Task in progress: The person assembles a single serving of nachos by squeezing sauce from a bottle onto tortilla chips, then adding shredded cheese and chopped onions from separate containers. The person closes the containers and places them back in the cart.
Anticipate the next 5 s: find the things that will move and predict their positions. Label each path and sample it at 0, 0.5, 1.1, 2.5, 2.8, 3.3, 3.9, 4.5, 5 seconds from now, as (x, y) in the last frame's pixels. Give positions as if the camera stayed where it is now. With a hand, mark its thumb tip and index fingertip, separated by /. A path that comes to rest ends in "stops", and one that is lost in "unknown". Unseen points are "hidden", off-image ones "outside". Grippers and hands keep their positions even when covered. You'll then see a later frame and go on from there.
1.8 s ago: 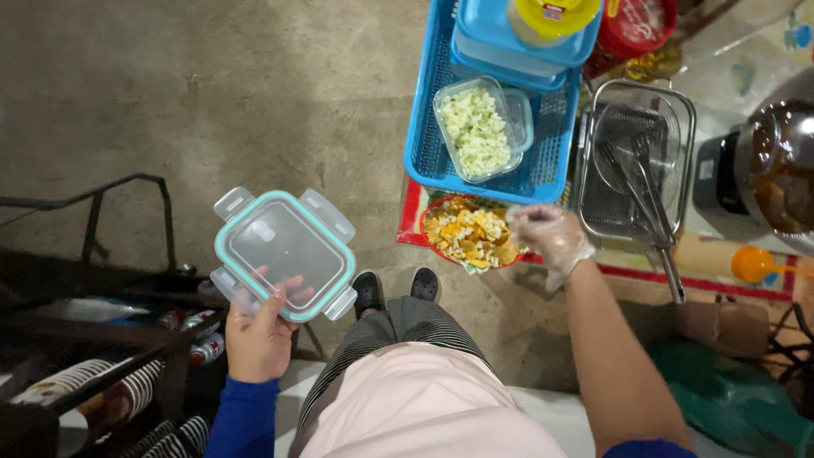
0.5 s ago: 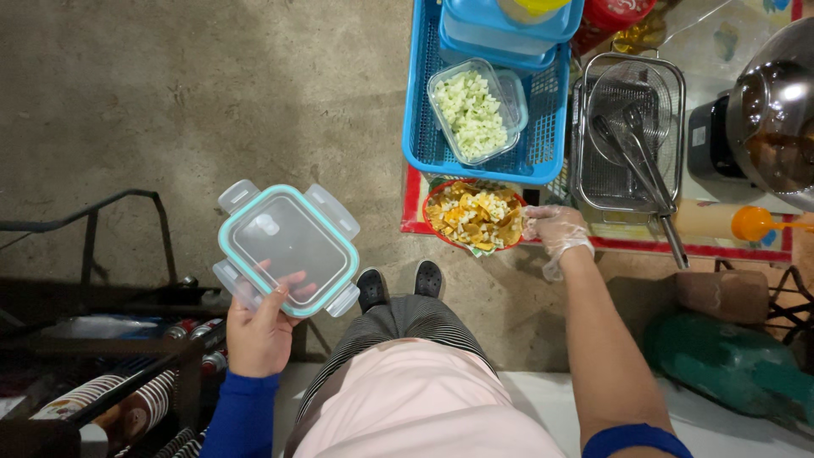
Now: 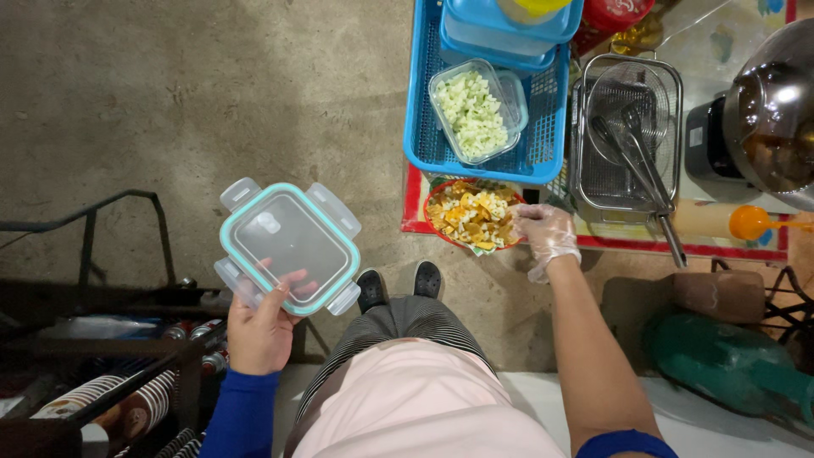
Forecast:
clear lid with teal rim and clip flaps: (290, 249) (285, 253) (285, 265) (283, 260) (277, 263) (280, 257) (276, 259) (268, 263) (266, 266)
left hand: (280, 287)/(270, 259) (276, 292)/(264, 264) (283, 304)/(269, 280) (277, 299)/(265, 274) (267, 301)/(256, 275) (269, 296)/(259, 267) (267, 298)/(256, 269) (260, 302)/(249, 275) (257, 304)/(247, 278)
right hand: (520, 224)/(520, 211) (517, 221)/(519, 213) (496, 140)/(498, 123) (483, 215)/(483, 208) (497, 212)/(497, 204) (520, 216)/(521, 206) (488, 203)/(486, 194) (477, 199)/(466, 189) (466, 202)/(456, 196)

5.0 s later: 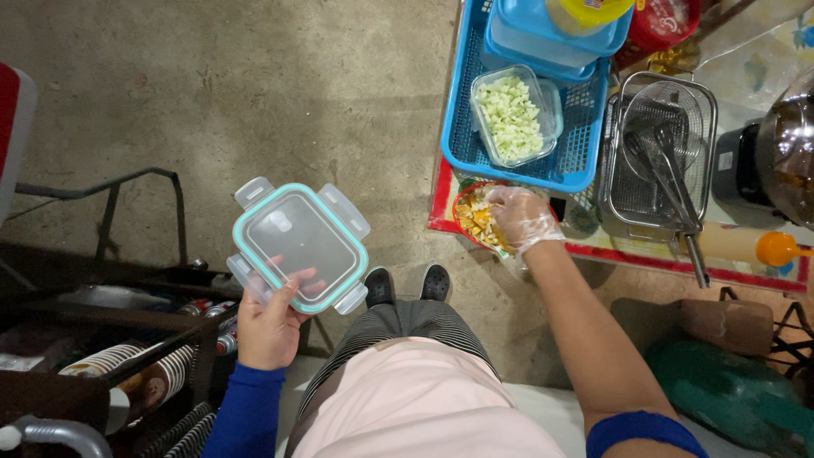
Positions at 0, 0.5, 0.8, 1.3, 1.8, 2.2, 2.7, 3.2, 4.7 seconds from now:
clear lid with teal rim and clip flaps: (300, 248) (304, 247) (319, 240) (375, 229) (461, 215) (509, 189) (505, 123) stops
left hand: (289, 284)/(280, 258) (292, 284)/(282, 257) (309, 276)/(298, 248) (371, 266)/(353, 238) (435, 242)/(435, 225) (446, 173)/(455, 168) (470, 147)/(461, 161) (479, 136)/(458, 135) (504, 83)/(483, 73)
right hand: (496, 204)/(486, 198) (536, 210)/(534, 201) (551, 224)/(545, 212) (558, 220)/(555, 207) (556, 213)/(563, 195) (563, 201)/(567, 184) (544, 112)/(542, 113) (534, 126)/(545, 104) (528, 174)/(556, 123)

